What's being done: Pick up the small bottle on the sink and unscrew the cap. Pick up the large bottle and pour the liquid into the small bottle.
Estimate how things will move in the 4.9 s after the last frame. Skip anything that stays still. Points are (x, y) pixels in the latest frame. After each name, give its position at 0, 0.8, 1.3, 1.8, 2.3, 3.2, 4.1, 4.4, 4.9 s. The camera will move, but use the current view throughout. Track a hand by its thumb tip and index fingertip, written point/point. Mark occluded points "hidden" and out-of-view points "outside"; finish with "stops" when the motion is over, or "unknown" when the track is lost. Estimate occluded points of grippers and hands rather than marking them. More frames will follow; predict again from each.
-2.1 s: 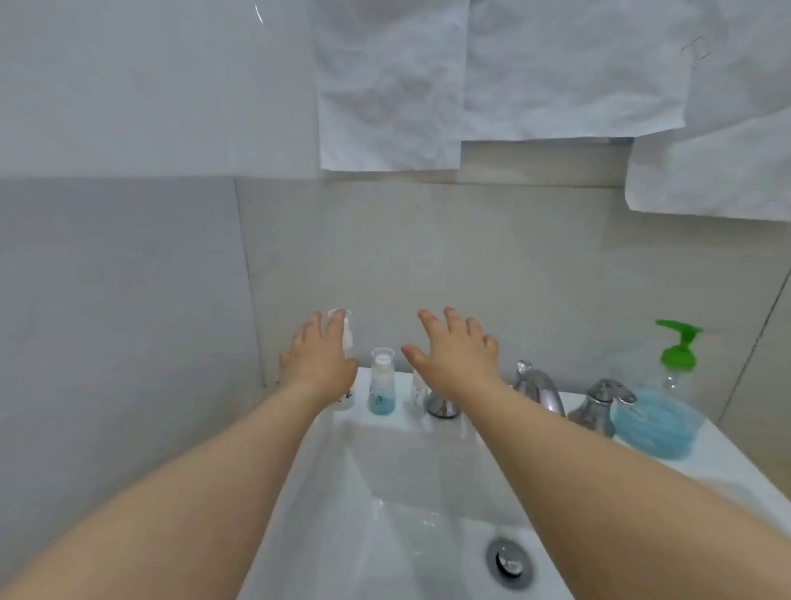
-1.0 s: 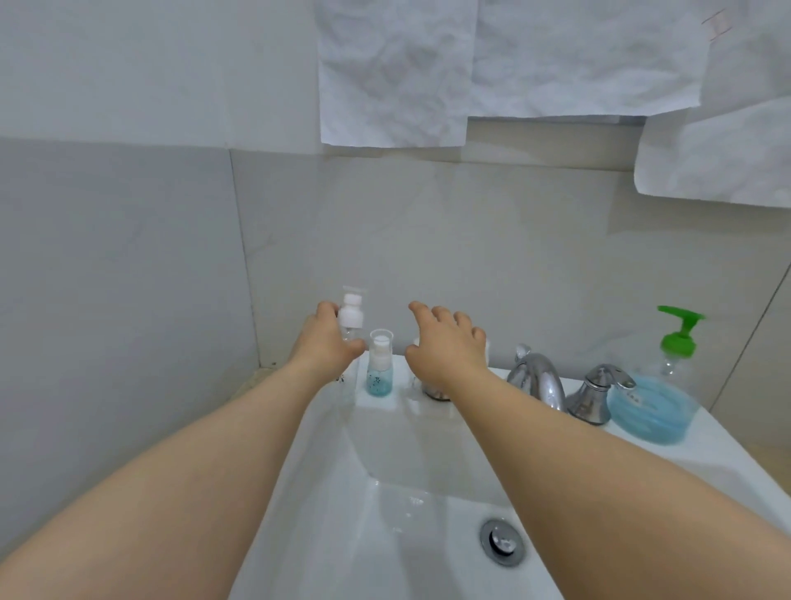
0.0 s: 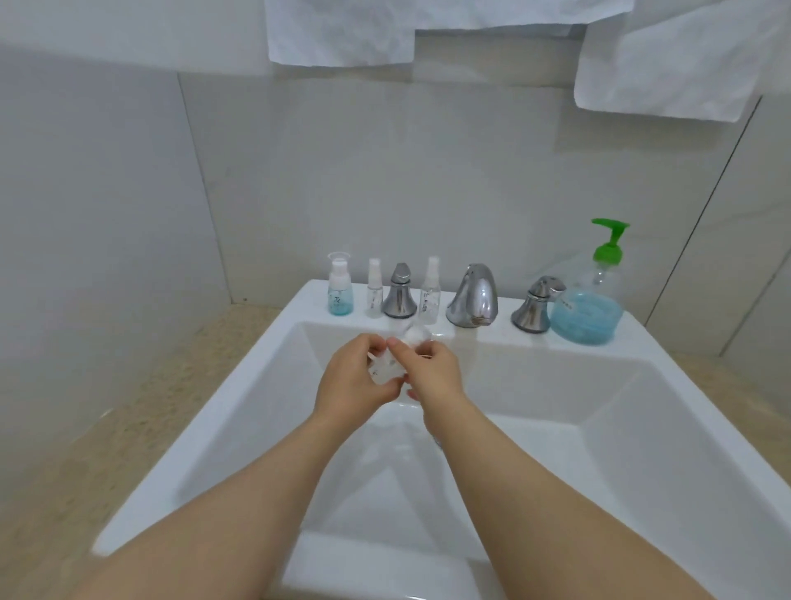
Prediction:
small clear plastic bottle: (383, 370) (385, 366) (383, 367) (383, 371) (383, 374) (361, 363) (386, 376) (420, 348) (499, 223)
white pump cap: (414, 338) (407, 331) (412, 335) (411, 339) (418, 343) (403, 402) (409, 410) stops
left hand: (403, 375)/(387, 344) (398, 384)/(395, 366) (391, 388)/(385, 371) (390, 393)/(385, 373) (390, 395)/(387, 375) (382, 360)/(360, 351) (407, 381)/(385, 363) (445, 365)/(419, 343) (515, 233)/(492, 217)
right hand: (388, 338)/(401, 350) (393, 339)/(392, 332) (395, 329)/(410, 313) (396, 326)/(405, 312) (405, 332)/(418, 303) (400, 409)/(408, 396) (430, 400)/(426, 391) (519, 381)/(512, 373) (611, 279)/(595, 275)

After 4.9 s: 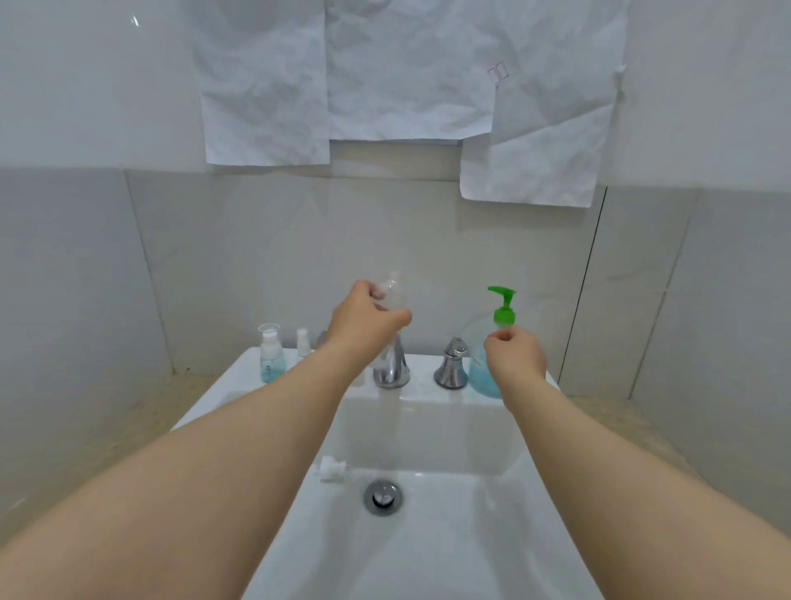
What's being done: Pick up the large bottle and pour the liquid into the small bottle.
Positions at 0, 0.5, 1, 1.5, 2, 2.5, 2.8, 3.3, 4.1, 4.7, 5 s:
small clear plastic bottle: (389, 301) (429, 310) (419, 326) (323, 408) (297, 447) (304, 436) stops
large blue soap bottle with green pump: (492, 364) (494, 365) (485, 413) (383, 495) (347, 488) (343, 490) stops
left hand: (404, 308)/(386, 295) (453, 302)/(427, 292) (443, 319)/(414, 302) (343, 428)/(318, 403) (317, 464)/(297, 438) (310, 450)/(315, 413) (313, 439)/(317, 391) (307, 447)/(304, 413) stops
right hand: (497, 341)/(488, 336) (490, 321)/(512, 301) (487, 354)/(494, 350) (369, 448)/(378, 428) (337, 449)/(332, 431) (336, 407)/(323, 418) (336, 410)/(323, 418) (337, 412)/(324, 424) (337, 414)/(323, 420) (345, 411)/(338, 417) (344, 404)/(336, 403)

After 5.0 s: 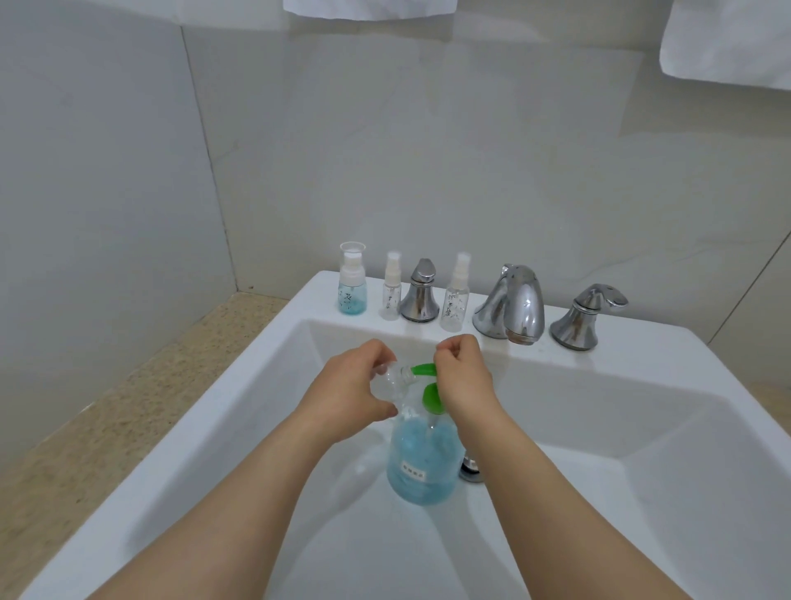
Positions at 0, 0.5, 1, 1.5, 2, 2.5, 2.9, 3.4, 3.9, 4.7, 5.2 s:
left hand: (403, 405)/(396, 363) (403, 406)/(398, 360) (408, 407)/(402, 361) (408, 410)/(401, 363) (407, 410)/(402, 362) (406, 412)/(404, 362) (408, 409)/(405, 360) (411, 408)/(409, 358) (409, 408)/(406, 356) (406, 413)/(405, 359) (410, 406)/(413, 349)
right hand: (443, 352)/(435, 351) (443, 354)/(438, 353) (445, 355)/(443, 353) (442, 358)/(439, 359) (430, 359)/(426, 364) (440, 362)/(433, 366) (440, 359)/(433, 361) (445, 361)/(436, 349) (448, 351)/(435, 345) (449, 357)/(438, 359) (429, 341)/(433, 351)

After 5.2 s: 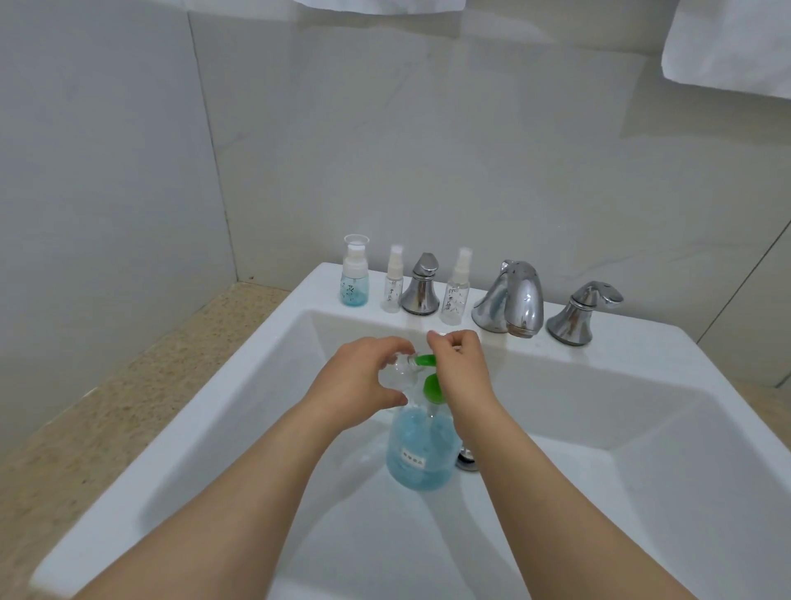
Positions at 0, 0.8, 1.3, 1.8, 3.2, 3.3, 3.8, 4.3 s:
right hand: (431, 334)/(434, 343) (429, 341)/(418, 378) (429, 341)/(418, 378) (431, 342)/(414, 375) (429, 337)/(412, 372) (428, 354)/(413, 381) (443, 334)/(412, 371) (425, 346)/(411, 382)

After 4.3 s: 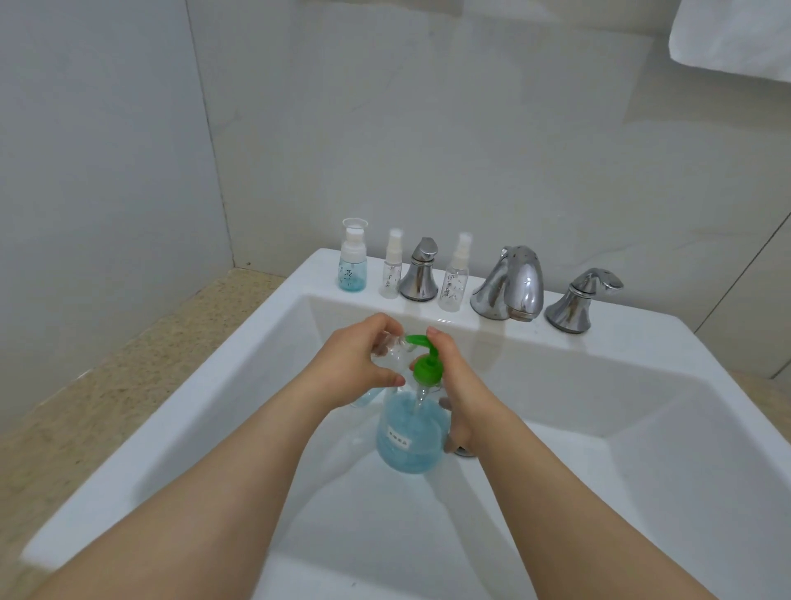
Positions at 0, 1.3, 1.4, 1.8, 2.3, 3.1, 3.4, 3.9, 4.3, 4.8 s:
left hand: (407, 381)/(404, 332) (409, 374)/(400, 337) (409, 376)/(400, 339) (400, 381)/(393, 344) (403, 384)/(395, 345) (408, 375)/(399, 337) (405, 384)/(395, 346) (405, 381)/(395, 340) (409, 376)/(400, 336) (411, 377)/(402, 337)
right hand: (423, 331)/(409, 366) (433, 306)/(411, 332) (433, 323)/(418, 331) (427, 342)/(414, 350) (432, 346)/(416, 353) (431, 330)/(425, 329) (432, 339)/(420, 341) (432, 331)/(416, 332) (438, 324)/(423, 320) (437, 326)/(431, 314)

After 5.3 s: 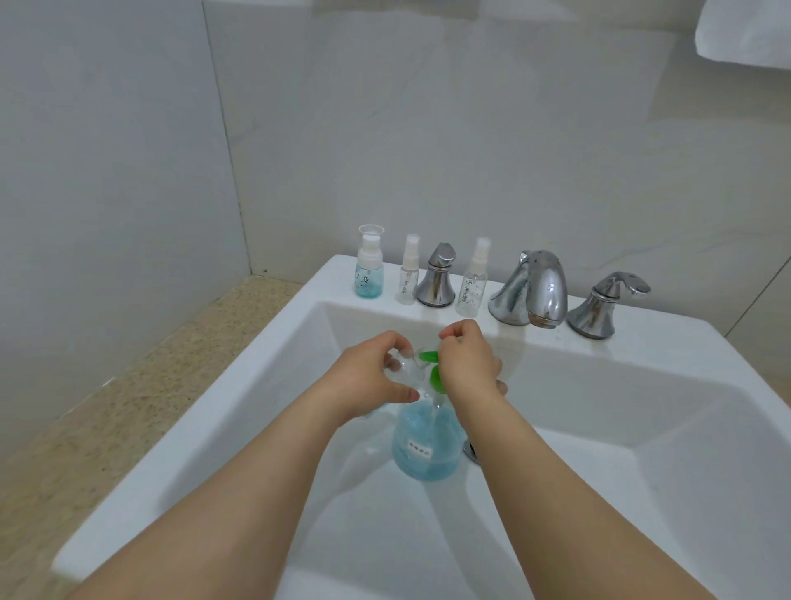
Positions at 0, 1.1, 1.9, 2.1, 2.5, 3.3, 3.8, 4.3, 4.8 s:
left hand: (424, 392)/(415, 351) (424, 383)/(419, 343) (420, 385)/(416, 339) (418, 390)/(414, 345) (423, 382)/(420, 338) (419, 388)/(417, 343) (418, 386)/(413, 343) (422, 380)/(416, 334) (425, 379)/(420, 333)
right hand: (460, 348)/(441, 335) (451, 325)/(441, 320) (445, 348)/(426, 336) (448, 348)/(427, 344) (463, 348)/(441, 323) (461, 352)/(439, 329) (456, 351)/(434, 330) (452, 341)/(431, 321) (457, 338)/(437, 313)

